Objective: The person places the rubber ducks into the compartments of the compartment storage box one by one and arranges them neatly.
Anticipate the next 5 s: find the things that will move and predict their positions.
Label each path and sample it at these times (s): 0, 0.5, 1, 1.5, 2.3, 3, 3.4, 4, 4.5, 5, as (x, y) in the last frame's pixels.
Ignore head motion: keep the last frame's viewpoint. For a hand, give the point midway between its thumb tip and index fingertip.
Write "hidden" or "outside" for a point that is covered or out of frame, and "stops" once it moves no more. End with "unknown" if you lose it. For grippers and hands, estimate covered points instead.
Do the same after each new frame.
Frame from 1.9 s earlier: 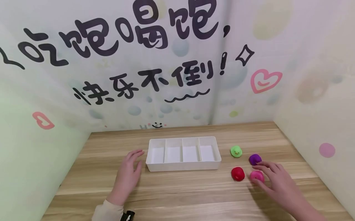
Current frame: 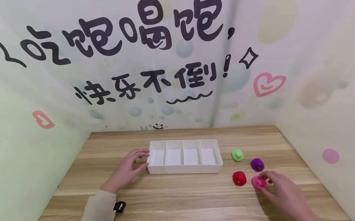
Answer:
pink rubber duck: (258, 182) (258, 177) (252, 172) (239, 167) (229, 162) (219, 161) (210, 161) (198, 162) (188, 163) (179, 161)
right hand: (256, 184) (256, 179) (252, 175) (238, 169) (228, 166) (218, 164) (209, 163) (196, 164) (186, 165) (176, 163)

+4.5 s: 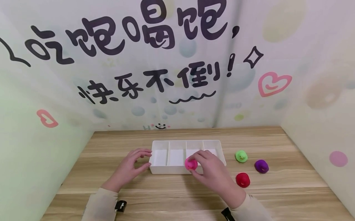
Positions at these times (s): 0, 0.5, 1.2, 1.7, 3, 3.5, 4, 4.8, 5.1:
pink rubber duck: (191, 164) (181, 162) (172, 160) (166, 156) (160, 155) (162, 154) (161, 157) stops
right hand: (188, 166) (178, 164) (169, 162) (162, 158) (158, 157) stops

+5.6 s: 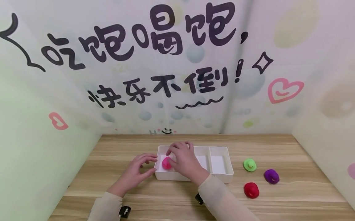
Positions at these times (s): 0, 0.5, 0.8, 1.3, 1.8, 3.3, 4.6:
right hand: (167, 158) (176, 157) (180, 157) (187, 160) (197, 164) (233, 175) (250, 191)

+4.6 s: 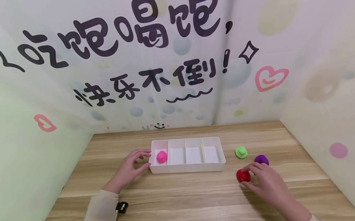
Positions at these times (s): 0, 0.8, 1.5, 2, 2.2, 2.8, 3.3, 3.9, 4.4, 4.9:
red rubber duck: (243, 176) (244, 175) (241, 173) (239, 170) (239, 169) (238, 165) (234, 162) (228, 159) (221, 158) (212, 157)
right hand: (241, 178) (243, 178) (241, 176) (240, 173) (239, 173) (238, 169) (235, 165) (228, 162) (220, 161) (212, 160)

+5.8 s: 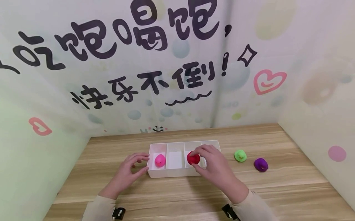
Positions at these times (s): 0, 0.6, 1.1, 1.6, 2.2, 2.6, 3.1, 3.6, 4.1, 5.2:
red rubber duck: (194, 158) (183, 156) (177, 156) (176, 156) stops
right hand: (191, 161) (180, 159) (174, 158) (174, 158) (173, 159) (174, 159) (174, 159) (174, 159) (174, 158) (203, 158)

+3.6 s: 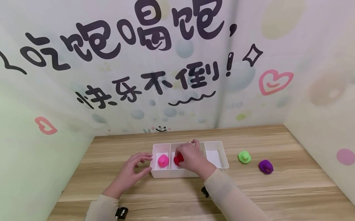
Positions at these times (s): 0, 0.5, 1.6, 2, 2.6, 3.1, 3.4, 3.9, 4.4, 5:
right hand: (177, 160) (177, 158) (206, 159) (219, 159) (242, 161) (256, 166) (261, 165) (265, 166) (266, 167) (267, 170)

